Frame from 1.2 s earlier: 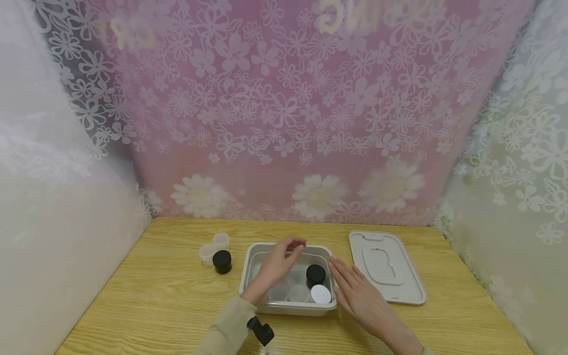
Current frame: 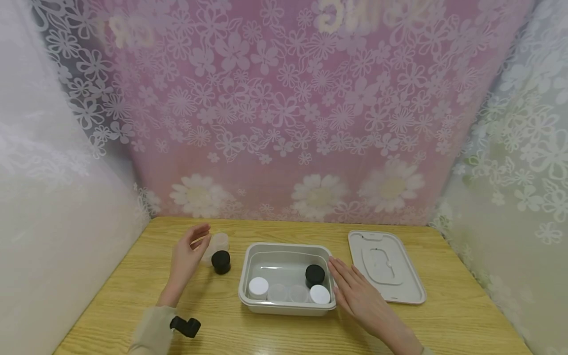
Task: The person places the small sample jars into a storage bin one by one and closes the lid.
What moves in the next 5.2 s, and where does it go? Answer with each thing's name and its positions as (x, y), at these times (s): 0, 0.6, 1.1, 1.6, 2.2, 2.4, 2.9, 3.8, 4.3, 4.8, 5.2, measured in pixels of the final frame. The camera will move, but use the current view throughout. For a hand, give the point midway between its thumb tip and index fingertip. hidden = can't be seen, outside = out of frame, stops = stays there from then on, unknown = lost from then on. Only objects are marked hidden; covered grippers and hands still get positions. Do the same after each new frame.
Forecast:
small translucent sample jar: (208, 254) (208, 254) (206, 253) (202, 244) (223, 235) (234, 235) (266, 242) (291, 268) (292, 271) (296, 273) (296, 273)
left hand: (217, 230) (209, 247) (215, 251) (210, 242) (232, 234) (244, 234) (274, 241) (299, 268) (300, 272) (303, 262) (287, 239)

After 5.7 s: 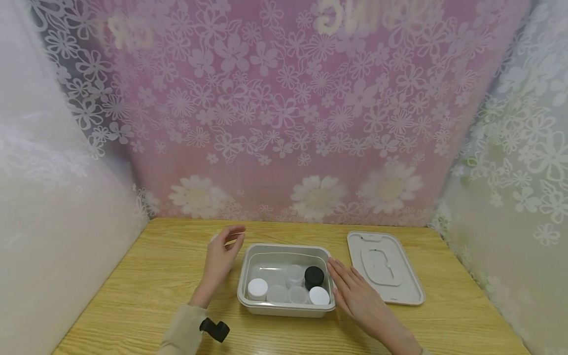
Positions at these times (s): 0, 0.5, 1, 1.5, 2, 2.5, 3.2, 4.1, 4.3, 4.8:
small black sample jar: (220, 263) (220, 263) (219, 262) (219, 257) (227, 244) (256, 246) (272, 260) (277, 273) stops
left hand: (251, 231) (227, 242) (227, 254) (228, 252) (237, 240) (264, 243) (282, 258) (288, 265) (284, 252) (268, 235)

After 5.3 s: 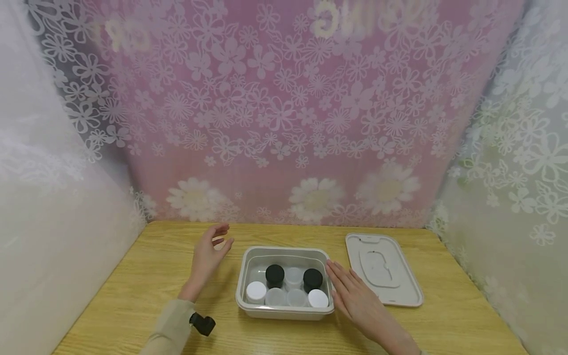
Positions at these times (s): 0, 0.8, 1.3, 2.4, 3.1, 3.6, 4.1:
small translucent sample jar: (217, 245) (217, 245) (220, 241) (248, 240) (256, 260) (256, 265) (256, 266)
left hand: (238, 232) (225, 241) (228, 237) (258, 238) (267, 258) (266, 264) (266, 267)

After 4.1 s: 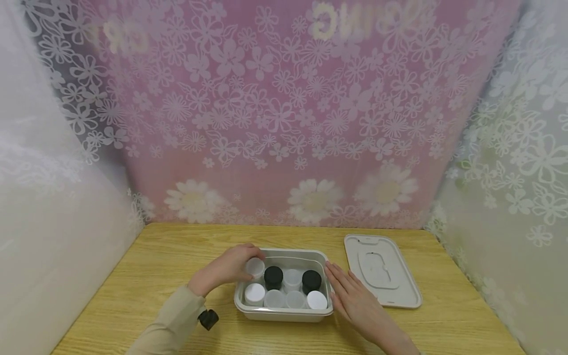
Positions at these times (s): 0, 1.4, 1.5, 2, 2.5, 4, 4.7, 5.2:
white storage bin lid: (381, 270) (381, 270) (381, 270) (381, 270) (381, 270) (381, 270) (386, 263) (382, 249)
left hand: (265, 268) (268, 263) (269, 261) (281, 256) (313, 252) (360, 257) (360, 253) (352, 239)

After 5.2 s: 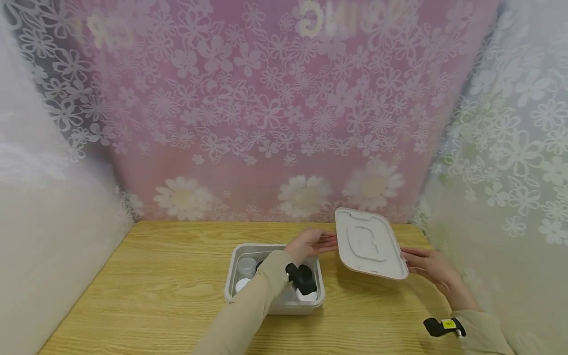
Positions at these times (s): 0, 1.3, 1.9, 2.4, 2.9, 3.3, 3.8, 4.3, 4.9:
white storage bin lid: (369, 243) (318, 234) (301, 228) (293, 225) (290, 227) (295, 230) (297, 252) (294, 246) (292, 234)
left hand: (341, 233) (294, 231) (279, 228) (280, 231) (282, 236) (261, 226) (253, 238) (252, 239) (251, 230)
right hand: (404, 251) (353, 237) (350, 233) (339, 241) (334, 238) (344, 236) (347, 244) (343, 238) (342, 231)

